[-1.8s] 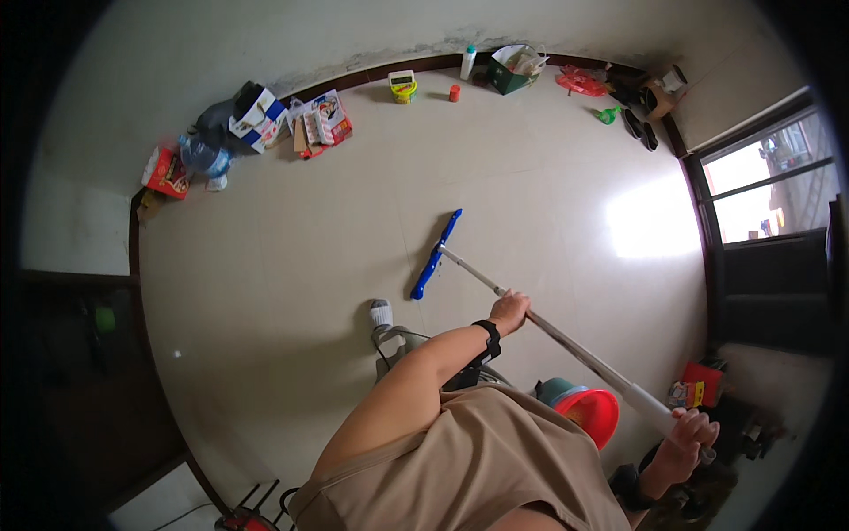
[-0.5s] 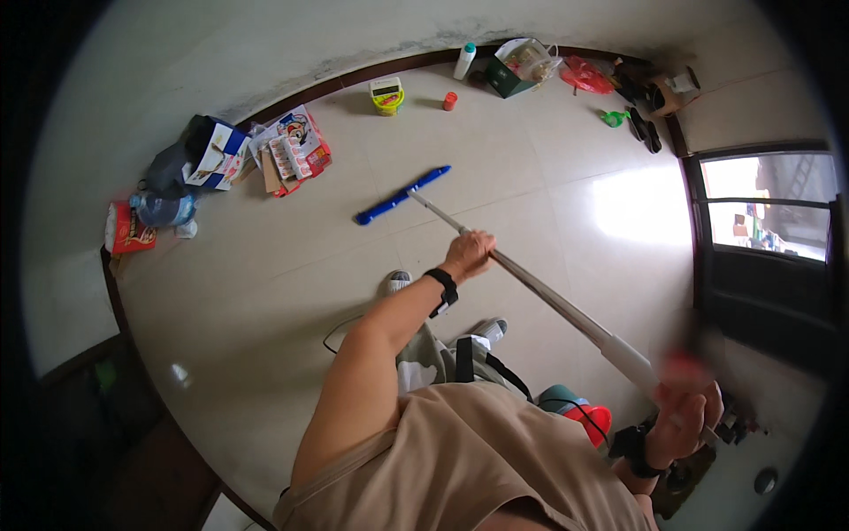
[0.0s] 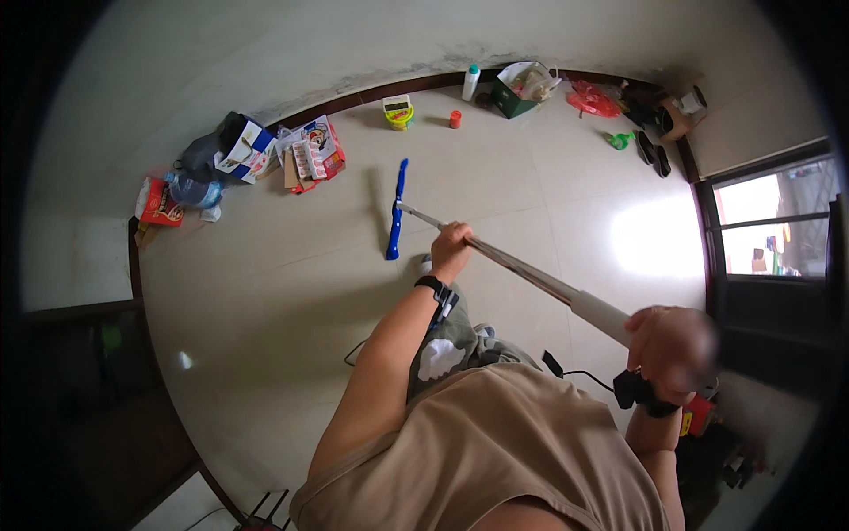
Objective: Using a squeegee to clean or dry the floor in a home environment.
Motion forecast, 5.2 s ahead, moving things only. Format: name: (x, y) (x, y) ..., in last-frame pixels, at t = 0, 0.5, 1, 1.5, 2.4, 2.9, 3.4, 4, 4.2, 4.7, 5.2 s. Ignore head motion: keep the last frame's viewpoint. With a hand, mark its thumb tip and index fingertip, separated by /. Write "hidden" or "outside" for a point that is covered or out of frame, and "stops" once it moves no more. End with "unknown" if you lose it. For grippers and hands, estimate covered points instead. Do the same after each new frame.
long-handled squeegee with blue head: (488, 251) (406, 107) (434, 105) (513, 161) (633, 149) (671, 202) (718, 182) (706, 107) (698, 98) (696, 95) (685, 73)
red plastic bag: (592, 100) (592, 100) (592, 100) (592, 100) (592, 100) (592, 100) (592, 100) (592, 100) (608, 97) (640, 67) (640, 67)
left hand: (465, 232)/(462, 233) (393, 126)/(388, 128) (434, 146)/(432, 147) (481, 197)/(479, 197) (582, 158)/(585, 158) (628, 230)/(625, 226) (673, 199)/(675, 197) (670, 131)/(672, 132) (670, 123)/(673, 125) (670, 131)/(671, 131) (659, 96)/(661, 97)
right hand: (663, 374)/(658, 366) (473, 76)/(500, 74) (572, 38)/(576, 56) (667, 107)/(676, 130) (734, 181)/(734, 194) (789, 224)/(787, 238) (810, 209)/(807, 219) (767, 91)/(770, 103) (756, 83)/(760, 94) (765, 77)/(766, 87) (759, 74)/(758, 80)

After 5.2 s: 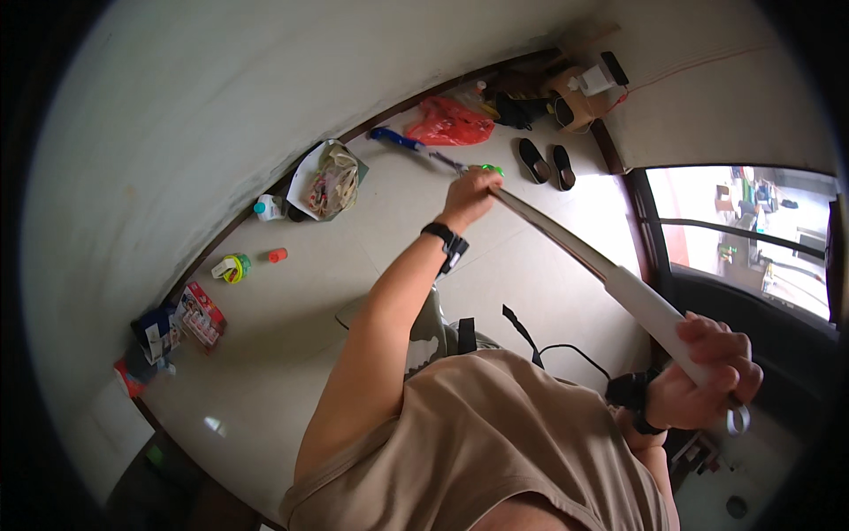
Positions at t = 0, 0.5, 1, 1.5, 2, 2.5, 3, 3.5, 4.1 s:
long-handled squeegee with blue head: (515, 204) (523, 199) (486, 185) (488, 170) (524, 219) (541, 234) (585, 319) (552, 301) (537, 260)
red plastic bag: (450, 123) (450, 123) (467, 129) (483, 130) (484, 135) stops
left hand: (495, 182)/(499, 182) (488, 178)/(489, 176) (476, 175)/(477, 173) (472, 154)/(470, 150) (506, 203)/(508, 201) (500, 213)/(502, 212) (523, 287)/(521, 287) (487, 282)/(483, 283) (482, 261)/(478, 260)
right hand: (731, 384)/(717, 368) (742, 372)/(729, 361) (673, 343)/(674, 337) (637, 335)/(642, 328) (698, 410)/(703, 392) (713, 366)/(707, 361) (730, 400)/(721, 391) (703, 367)/(707, 355) (718, 286)/(717, 280)

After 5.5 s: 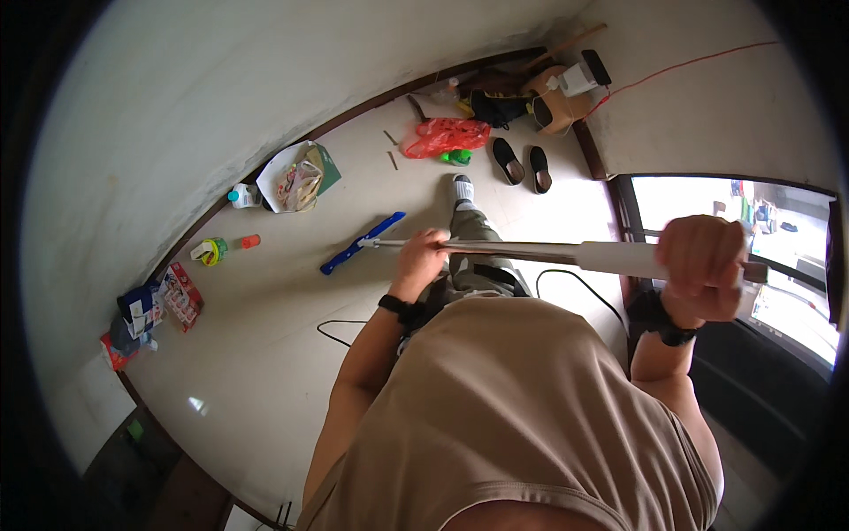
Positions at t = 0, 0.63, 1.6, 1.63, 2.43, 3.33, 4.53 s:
long-handled squeegee with blue head: (470, 247) (538, 197) (426, 179) (424, 180) (405, 167) (383, 226) (482, 214)
green and white gift bag with contents: (297, 178) (297, 178) (284, 188) (280, 189) (269, 212) (269, 212) (307, 177)
left hand: (455, 243)/(449, 242) (506, 195)/(515, 193) (412, 176)/(413, 173) (411, 178)/(411, 175) (424, 159)/(422, 155) (384, 221)/(383, 216) (450, 217)/(453, 215)
right hand: (745, 275)/(724, 285) (756, 269)/(750, 264) (687, 240)/(692, 236) (681, 247)/(689, 241) (599, 262)/(643, 249) (626, 112)/(618, 125) (695, 179)/(692, 187)

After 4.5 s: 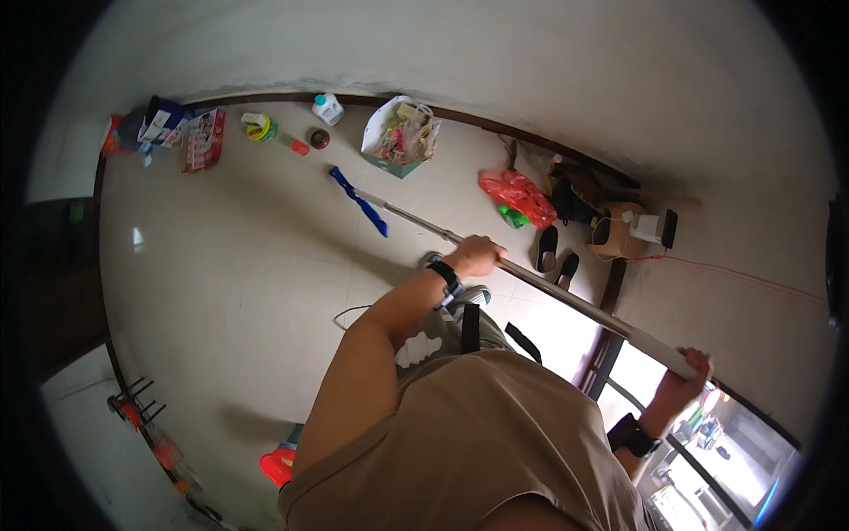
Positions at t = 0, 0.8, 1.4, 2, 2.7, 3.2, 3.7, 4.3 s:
long-handled squeegee with blue head: (523, 273) (580, 318) (485, 220) (407, 169) (480, 161) (449, 128) (456, 202) (416, 164)
green and white gift bag with contents: (401, 137) (463, 141) stops
left hand: (488, 257)/(491, 257) (565, 311)/(565, 310) (462, 205)/(463, 206) (397, 154)/(393, 152) (467, 159)/(468, 158) (445, 133)/(444, 131) (450, 201)/(451, 201) (420, 158)/(421, 156)
right hand: (696, 351)/(690, 356) (716, 453)/(707, 462) (712, 392)/(701, 373) (537, 281)/(554, 280) (715, 296)/(696, 307) (602, 156)/(598, 171) (714, 274)/(698, 279) (521, 252)/(540, 257)

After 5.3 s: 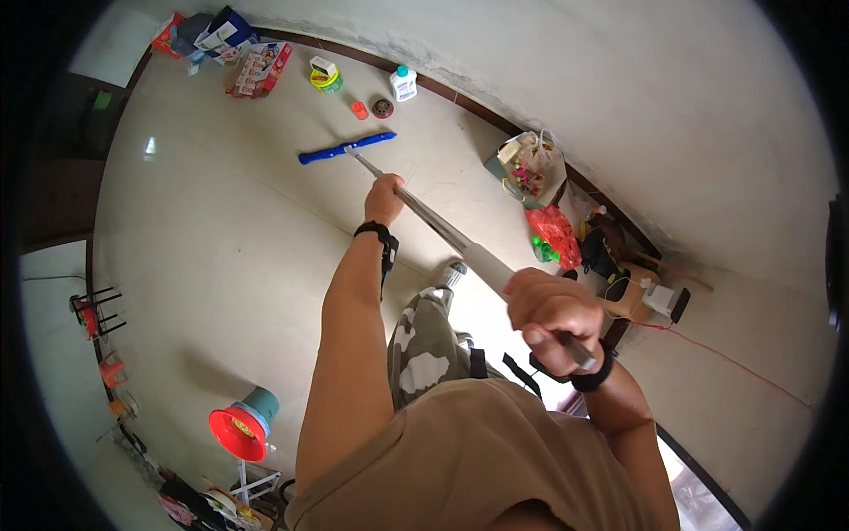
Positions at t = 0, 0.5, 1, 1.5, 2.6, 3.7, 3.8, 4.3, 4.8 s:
long-handled squeegee with blue head: (421, 210) (479, 365) (572, 367) (548, 352) (386, 212) (532, 413) (530, 416) (418, 353) (273, 281)
left hand: (403, 191)/(405, 188) (459, 304)/(450, 301) (558, 317)/(558, 319) (518, 328)/(517, 326) (398, 195)/(399, 193) (536, 408)/(534, 399) (531, 404)/(528, 395) (434, 342)/(435, 335) (308, 267)/(307, 268)
right hand: (535, 334)/(557, 339) outside/(586, 520) outside/(600, 527) (684, 499)/(672, 502) (496, 368)/(506, 375) outside outside (599, 522)/(577, 523) (260, 325)/(285, 368)

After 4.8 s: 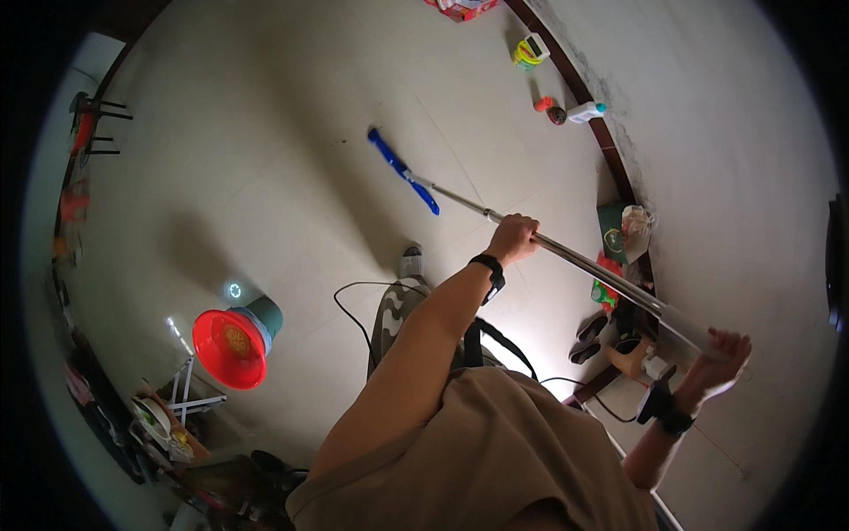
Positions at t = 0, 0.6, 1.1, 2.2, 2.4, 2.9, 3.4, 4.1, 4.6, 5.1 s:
long-handled squeegee with blue head: (552, 247) (510, 158) (525, 229) (278, 126) (308, 155) (447, 339) (322, 303) (236, 146) (389, 262) (354, 312)
left hand: (531, 238)/(529, 237) (490, 151)/(490, 151) (495, 211)/(496, 207) (303, 140)/(306, 140) (335, 160)/(340, 158) (455, 306)/(460, 307) (360, 240)/(360, 244) (284, 136)/(287, 136) (420, 256)/(422, 256) (395, 269)/(396, 270)
right hand: (750, 332)/(736, 347) (705, 273)/(689, 283) (739, 365)/(733, 353) (346, 50)/(350, 106) (446, 178)/(425, 233) outside outside (194, 157)/(212, 197) outside outside

